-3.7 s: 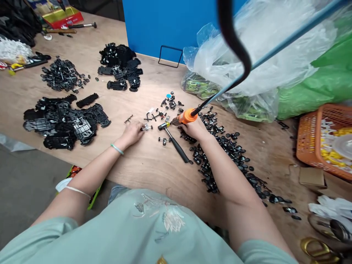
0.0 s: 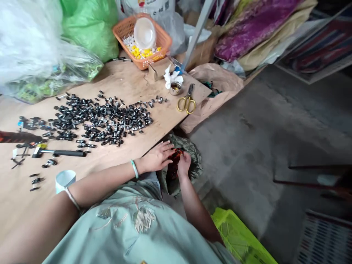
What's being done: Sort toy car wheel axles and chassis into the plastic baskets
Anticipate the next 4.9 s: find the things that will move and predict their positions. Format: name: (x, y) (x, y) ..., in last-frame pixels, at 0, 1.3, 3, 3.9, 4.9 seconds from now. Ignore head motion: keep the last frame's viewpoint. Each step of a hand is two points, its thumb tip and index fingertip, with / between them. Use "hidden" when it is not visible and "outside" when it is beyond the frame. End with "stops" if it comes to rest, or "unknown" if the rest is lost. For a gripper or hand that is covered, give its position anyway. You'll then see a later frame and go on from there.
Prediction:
handful of colored wheel axles: hidden (151, 101) hidden (90, 120) (66, 154)
left hand: (171, 161)/(176, 151) (109, 115)/(112, 103) (107, 120)/(111, 118) (85, 118)/(94, 115) (57, 150)/(62, 144)
right hand: (181, 148)/(177, 147) (146, 104)/(146, 103) unknown

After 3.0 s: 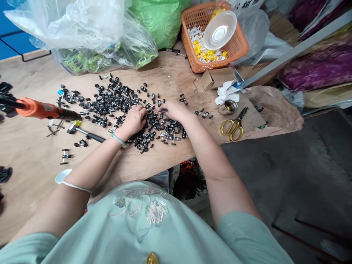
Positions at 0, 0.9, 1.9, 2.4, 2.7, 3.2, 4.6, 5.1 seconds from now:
handful of colored wheel axles: hidden (132, 117) (98, 142) (99, 142) (101, 140) (102, 143) (86, 147) (94, 142)
left hand: (144, 118)/(147, 117) (127, 113)/(135, 111) (90, 134)/(97, 131) (90, 135)/(98, 132) (93, 134)/(100, 131) (95, 136)/(103, 130) (83, 135)/(85, 135) (90, 134)/(93, 133)

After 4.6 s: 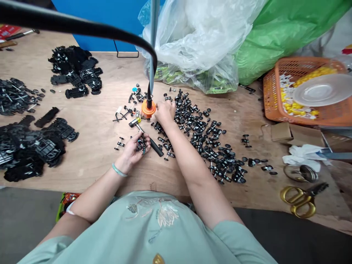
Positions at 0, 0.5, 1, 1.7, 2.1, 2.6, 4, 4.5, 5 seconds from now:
handful of colored wheel axles: (141, 144) (148, 142) (146, 144) (151, 146) (154, 146) (156, 152) (222, 238) hidden hidden
left hand: (142, 131)/(146, 134) (147, 134)/(153, 135) (145, 135)/(151, 135) (150, 137)/(157, 136) (152, 137)/(161, 137) (152, 140)/(160, 136) (235, 241)/(231, 241) (169, 179)/(171, 168) (125, 145)/(125, 136)
right hand: (154, 109)/(153, 108) (165, 122)/(158, 122) (166, 114)/(163, 114) (179, 142)/(183, 134) (168, 147)/(166, 141) (162, 147)/(164, 131) (235, 242)/(224, 229) (177, 170)/(187, 159) (139, 146)/(136, 139)

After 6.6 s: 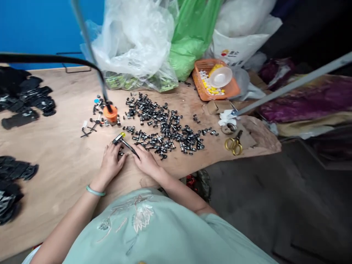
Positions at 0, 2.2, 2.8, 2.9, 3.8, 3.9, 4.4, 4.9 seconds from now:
small hammer with black handle: (131, 148) (199, 109) stops
handful of loose axles and scraps: (88, 128) (88, 128) (88, 128) (88, 128) (84, 118) (80, 116) (103, 127) (86, 135)
left hand: (127, 153)/(125, 143) (58, 124)/(56, 118) (82, 115)/(82, 112) (85, 119)/(83, 118) (88, 122)/(89, 122) (86, 118)/(85, 119) (98, 125)/(100, 126) (84, 128)/(84, 128)
right hand: (136, 154)/(128, 144) (104, 102)/(101, 103) (111, 107)/(105, 106) (115, 108)/(110, 107) (104, 122)/(100, 120) (105, 122)/(100, 119) (110, 123)/(109, 119) (103, 119)/(97, 120)

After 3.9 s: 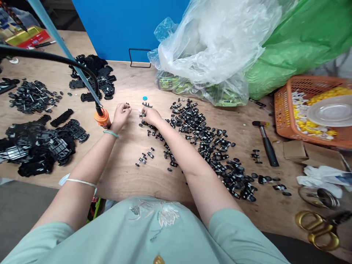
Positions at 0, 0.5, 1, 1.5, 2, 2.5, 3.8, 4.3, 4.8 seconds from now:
small clear plastic bowl: hidden hidden hidden hidden hidden hidden outside (241, 122) (236, 122)
handful of loose axles and scraps: (128, 107) (141, 125) (126, 126) (129, 125) (121, 125) (140, 122) (180, 131) (186, 125) (230, 122)
left hand: (131, 110)/(130, 111) (138, 120)/(140, 123) (127, 119)/(127, 119) (129, 119)/(129, 118) (121, 117)/(121, 117) (139, 111)/(145, 111) (188, 123)/(195, 121) (197, 116)/(203, 116) (247, 102)/(248, 109)
right hand: (144, 118)/(142, 114) (149, 123)/(150, 119) (144, 115)/(139, 114) (145, 118)/(143, 118) (137, 122)/(135, 121) (136, 122)/(138, 115) outside (249, 129)/(251, 130) (243, 125)/(241, 130)

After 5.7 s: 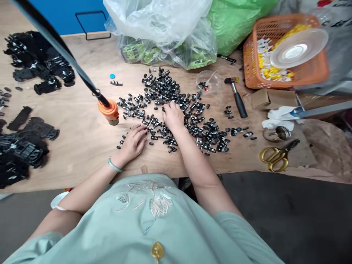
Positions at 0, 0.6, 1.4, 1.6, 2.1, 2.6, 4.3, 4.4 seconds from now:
left hand: (144, 139)/(141, 131) (126, 143)/(124, 133) (134, 144)/(136, 136) (133, 126)/(134, 120) (130, 119)/(132, 115) (127, 126)/(131, 123) (126, 121)/(121, 107) (118, 115)/(111, 102)
right hand: (164, 114)/(162, 109) (135, 142)/(134, 132) (161, 126)/(153, 122) (154, 116)/(147, 115) (161, 105)/(161, 103) (145, 114)/(141, 109) (117, 105)/(115, 99) (117, 108)/(117, 101)

